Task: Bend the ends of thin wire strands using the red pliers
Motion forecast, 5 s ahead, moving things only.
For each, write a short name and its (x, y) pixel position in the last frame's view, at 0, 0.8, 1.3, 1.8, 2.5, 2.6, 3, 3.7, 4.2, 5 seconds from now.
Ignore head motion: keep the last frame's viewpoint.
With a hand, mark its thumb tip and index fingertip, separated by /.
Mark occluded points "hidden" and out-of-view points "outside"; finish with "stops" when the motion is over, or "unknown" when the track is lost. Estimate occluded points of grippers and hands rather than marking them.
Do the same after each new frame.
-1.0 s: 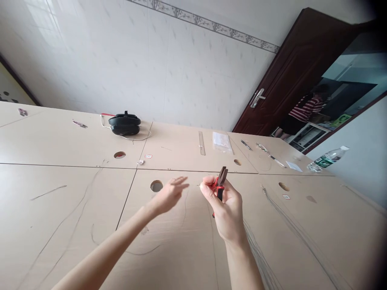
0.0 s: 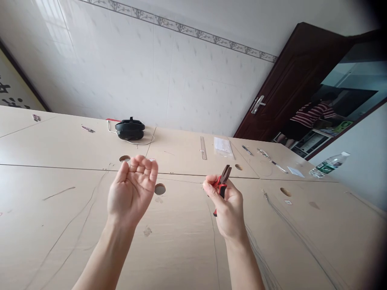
red and black pliers: (222, 184) (229, 189) (218, 195) (216, 196) (207, 197) (205, 197) (204, 193) (204, 197) (208, 188) (204, 198)
thin wire strand: (169, 180) (184, 187) (184, 190) (172, 199) (186, 195) (183, 196) (172, 194) (184, 194) (185, 196) (186, 192)
left hand: (128, 165)/(130, 158) (172, 183)/(185, 173) (152, 164)/(169, 155) (137, 165)/(136, 172) (166, 177)/(182, 174) (159, 173)/(173, 169) (148, 170)/(155, 175) (182, 190)/(178, 203) (184, 191)/(179, 204) (185, 188)/(182, 199)
right hand: (207, 183)/(207, 183) (210, 187)/(210, 186) (202, 192)/(200, 192) (200, 194)/(200, 193) (192, 195)/(191, 194) (189, 194)/(189, 193) (189, 190)/(189, 189) (188, 194)/(188, 192) (194, 188)/(192, 189) (189, 191)/(191, 192)

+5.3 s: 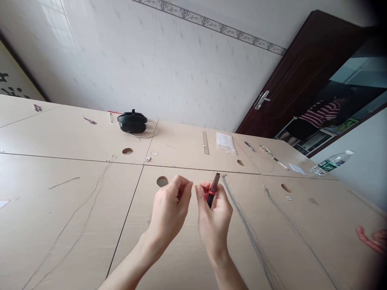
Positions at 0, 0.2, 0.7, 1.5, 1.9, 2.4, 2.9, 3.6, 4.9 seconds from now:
red and black pliers: (212, 193) (211, 189) (211, 183) (217, 189) (208, 200) (221, 188) (224, 190) (220, 190) (205, 191)
thin wire strand: (194, 184) (196, 187) (196, 187) (197, 187) (196, 190) (202, 189) (201, 190) (200, 188) (187, 180)
left hand: (191, 187)/(188, 197) (193, 189)/(186, 202) (195, 187)/(187, 203) (192, 189)/(190, 200) (190, 190)/(189, 202) (194, 191)/(197, 202) (190, 193)/(194, 202) (194, 194)/(198, 192) (185, 178)/(184, 188)
right hand: (199, 186)/(199, 188) (200, 184)/(200, 187) (198, 182)/(198, 185) (203, 185)/(203, 186) (202, 193)/(199, 191) (208, 182)/(207, 185) (209, 188)/(209, 186) (204, 188)/(205, 189) (202, 194)/(196, 182)

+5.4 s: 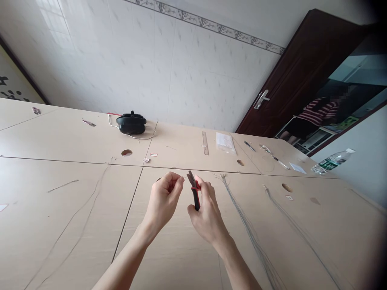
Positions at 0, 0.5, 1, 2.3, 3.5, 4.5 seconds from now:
thin wire strand: (184, 179) (185, 179) (185, 179) (191, 185) stops
right hand: (194, 206)/(194, 177) (193, 206)/(192, 177) (192, 205)/(188, 179) (197, 202)/(195, 199) (198, 202)/(192, 194) (197, 203)/(191, 194)

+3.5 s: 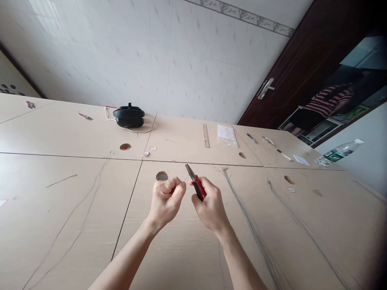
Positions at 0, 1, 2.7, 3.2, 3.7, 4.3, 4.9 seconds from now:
red and black pliers: (197, 182) (198, 182) (194, 186) (197, 195) (194, 198) (198, 190) (205, 189)
thin wire strand: (187, 180) (188, 179) (159, 218) (125, 230) (127, 233) (140, 232) (191, 199)
left hand: (181, 185)/(168, 197) (181, 184)/(170, 199) (154, 196)/(152, 185) (175, 201)/(177, 189) (180, 203)/(177, 200) (177, 194)/(181, 190) (209, 231)/(214, 284)
right hand: (197, 196)/(191, 188) (196, 197)/(191, 188) (196, 197)/(191, 192) (198, 207)/(194, 203) (197, 210)/(192, 205) (201, 202)/(197, 198) (207, 202)/(204, 200)

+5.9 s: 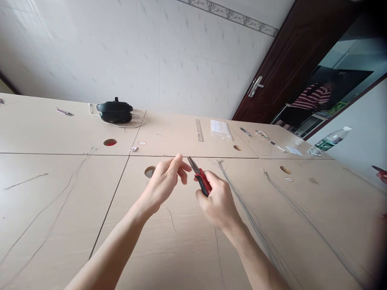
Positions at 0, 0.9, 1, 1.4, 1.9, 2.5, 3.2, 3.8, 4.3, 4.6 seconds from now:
red and black pliers: (200, 176) (202, 173) (202, 173) (200, 174) (201, 175) (206, 174) (205, 174) (210, 189) (202, 177) (200, 178)
thin wire strand: (169, 211) (169, 217) (169, 217) (169, 217) (169, 216) (170, 217) (167, 216) (181, 230) (189, 159) (190, 165)
left hand: (184, 157)/(190, 173) (194, 165)/(190, 175) (194, 165)/(190, 175) (193, 165)/(191, 173) (196, 167)/(193, 174) (206, 185)/(200, 205) (189, 165)/(188, 183) (176, 145)/(207, 155) (186, 152)/(194, 165) (190, 161)/(184, 187)
right hand: (202, 192)/(197, 186) (202, 191)/(197, 178) (201, 190)/(197, 177) (201, 191)/(196, 174) (203, 190)/(197, 179) (203, 189)/(200, 183) (204, 192)/(198, 183) (204, 193)/(197, 187) stops

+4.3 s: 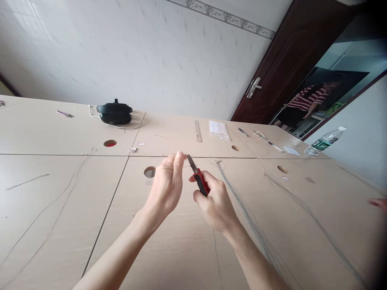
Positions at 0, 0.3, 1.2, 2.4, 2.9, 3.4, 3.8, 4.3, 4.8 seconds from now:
thin wire strand: (186, 158) (187, 163) (186, 167) (186, 167) (185, 168) (185, 168) (188, 165) stops
left hand: (183, 151)/(191, 164) (187, 160)/(181, 185) (183, 167)/(170, 182) (181, 169)/(169, 183) (182, 169)/(170, 183) (182, 169)/(170, 183) (184, 164)/(176, 181) (189, 168)/(186, 173) (189, 167)/(186, 173)

